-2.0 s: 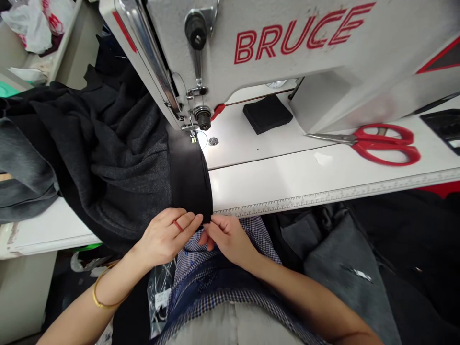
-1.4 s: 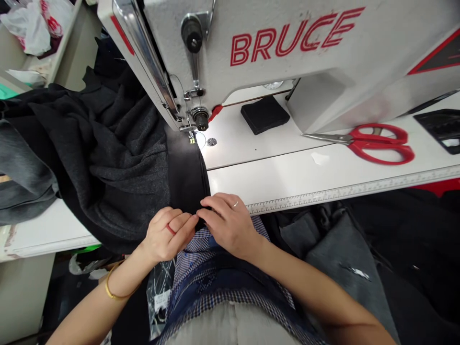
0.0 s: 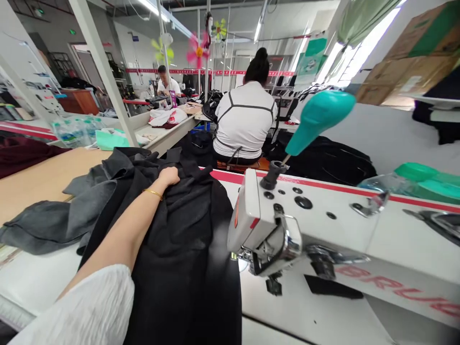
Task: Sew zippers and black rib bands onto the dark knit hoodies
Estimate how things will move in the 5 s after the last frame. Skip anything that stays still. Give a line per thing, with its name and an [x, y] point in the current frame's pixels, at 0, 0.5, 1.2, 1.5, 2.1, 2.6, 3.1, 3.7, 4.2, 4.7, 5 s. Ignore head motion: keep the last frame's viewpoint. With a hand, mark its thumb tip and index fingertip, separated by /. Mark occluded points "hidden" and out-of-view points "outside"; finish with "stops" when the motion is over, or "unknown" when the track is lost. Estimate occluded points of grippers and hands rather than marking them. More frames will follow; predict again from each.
dark knit hoodie with black rib band: [172, 244] [134, 300] [104, 323] [112, 331] [108, 335] [112, 287] [114, 278] [116, 271] stops
left hand: [182, 174]/[178, 172] [122, 215]/[141, 201] [207, 279]/[208, 268] [202, 260]/[201, 250] [227, 344]/[215, 313] [195, 338]/[201, 326] [190, 325]/[196, 300] [194, 327]/[193, 325] [195, 325]/[183, 307] [196, 322]/[195, 295] [195, 317]/[194, 295]

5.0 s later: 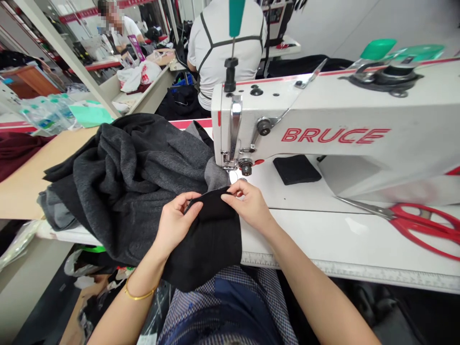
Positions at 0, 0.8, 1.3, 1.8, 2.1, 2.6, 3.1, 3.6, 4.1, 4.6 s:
dark knit hoodie with black rib band: [140, 187] [149, 179] [146, 179] [143, 184] [154, 185] [162, 187] [143, 182] [143, 178] [140, 182] [140, 183]
white tailor's chalk: [357, 227] [357, 227] [357, 227] [357, 227] [357, 227] [343, 218] [339, 214] [240, 214] [220, 200] [291, 204]
left hand: [200, 203]/[199, 197] [212, 183]/[203, 197] [212, 195]/[209, 197] [213, 198]/[211, 198] [213, 198]/[210, 197] [212, 198]/[210, 194] stops
right hand: [224, 195]/[229, 197] [225, 196]/[220, 198] [225, 196]/[220, 200] [267, 206]/[262, 206] [363, 231]/[366, 222] [346, 225]/[355, 224] [337, 221]/[340, 214] [246, 217]/[240, 216] [219, 204]/[218, 199] [289, 209]/[292, 204]

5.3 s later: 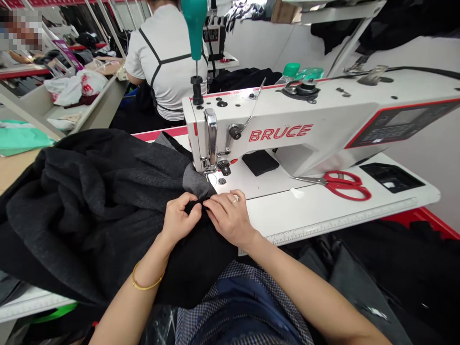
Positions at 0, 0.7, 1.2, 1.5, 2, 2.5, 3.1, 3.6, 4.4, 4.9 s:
dark knit hoodie with black rib band: [115, 211] [108, 227] [137, 212] [143, 199] [148, 203] [151, 203] [144, 199] [146, 195] [152, 190] [149, 192]
right hand: [209, 204]/[205, 202] [234, 255]/[230, 257] [225, 250]/[221, 247] [223, 258]/[216, 253] [230, 263]/[223, 258] [229, 208]/[214, 202] [220, 198]/[209, 197] [229, 241]/[222, 231] [229, 236]/[219, 232] [229, 231]/[219, 227]

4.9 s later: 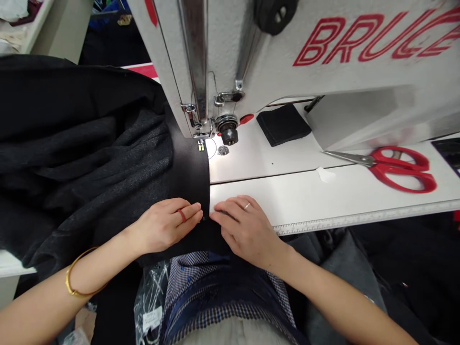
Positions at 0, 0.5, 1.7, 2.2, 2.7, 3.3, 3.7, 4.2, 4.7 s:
dark knit hoodie with black rib band: [101, 163] [99, 164] [85, 150] [96, 143] stops
left hand: [195, 219]/[203, 214] [194, 209]/[201, 204] [195, 172]/[201, 168] [188, 176]/[189, 179] [197, 171]/[203, 169] [197, 171]/[202, 170] [199, 171]/[202, 169] [199, 172]/[204, 172] [198, 176]/[205, 170]
right hand: [222, 218]/[210, 212] [218, 169]/[205, 168] [207, 168]/[207, 170] [211, 166]/[209, 172] [211, 163]/[210, 168] [208, 169]/[208, 173] [208, 164]/[212, 170] [219, 187]/[219, 190] [219, 189]/[216, 191]

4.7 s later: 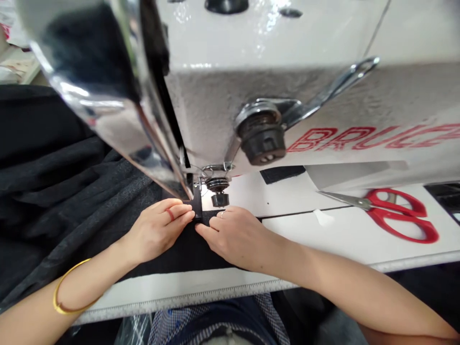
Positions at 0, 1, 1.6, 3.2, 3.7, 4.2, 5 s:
dark knit hoodie with black rib band: [79, 192] [75, 182] [67, 176] [12, 200] outside [17, 187] [72, 181]
red-handled scissors: [379, 208] [379, 208] [379, 208] [379, 208] [379, 208] [379, 208] [391, 228]
left hand: [188, 220]/[196, 215] [188, 208]/[194, 205] [187, 199]/[192, 197] [208, 207]/[191, 194] [183, 209]/[186, 187] [211, 223]/[202, 204] [209, 234]/[216, 212]
right hand: [211, 235]/[208, 236] [207, 205]/[202, 199] [214, 198]/[209, 201] unknown

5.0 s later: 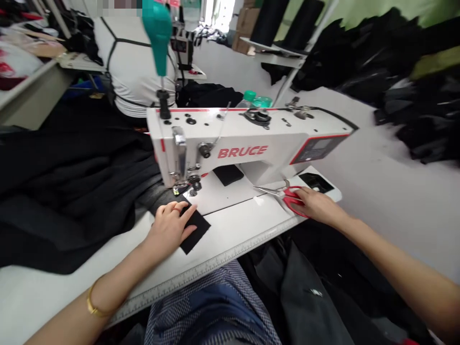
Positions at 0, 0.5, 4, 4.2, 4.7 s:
dark knit hoodie with black rib band: [83, 196] [52, 201] [5, 211] [16, 210] [42, 198]
red-handled scissors: [285, 197] [220, 203] [276, 192] stops
left hand: [192, 224]/[194, 208] [192, 227]/[190, 210] [134, 224]/[134, 221] [165, 209]/[170, 205] [169, 199]/[169, 200]
right hand: [288, 201]/[289, 198] [219, 207]/[230, 204] [154, 231]/[158, 223] [190, 206]/[187, 211] [162, 217]/[159, 216]

